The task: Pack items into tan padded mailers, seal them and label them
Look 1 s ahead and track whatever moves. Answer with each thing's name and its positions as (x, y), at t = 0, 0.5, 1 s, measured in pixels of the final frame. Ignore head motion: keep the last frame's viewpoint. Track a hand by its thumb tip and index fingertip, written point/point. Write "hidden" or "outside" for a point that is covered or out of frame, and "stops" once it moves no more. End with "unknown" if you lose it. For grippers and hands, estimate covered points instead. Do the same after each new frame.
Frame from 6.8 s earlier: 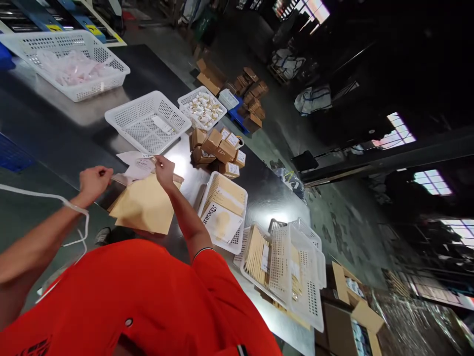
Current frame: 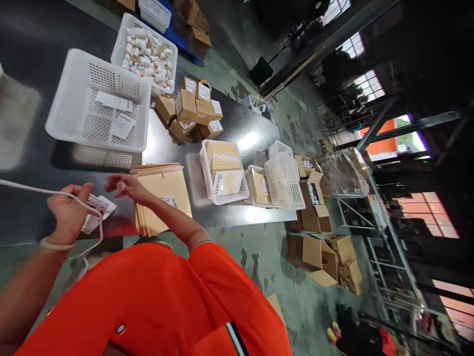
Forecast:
tan padded mailer: (164, 198) (170, 204) (150, 207)
stack of tan padded mailers: (157, 198) (166, 201) (144, 205)
white shipping label: (169, 203) (175, 213) (160, 216)
bunch of printed label sheets: (97, 212) (135, 234) (109, 237)
left hand: (92, 186)/(86, 196) (147, 215)/(140, 217) (112, 218)/(98, 221)
right hand: (102, 185)/(103, 180) (176, 203)/(179, 199) (168, 197)/(168, 190)

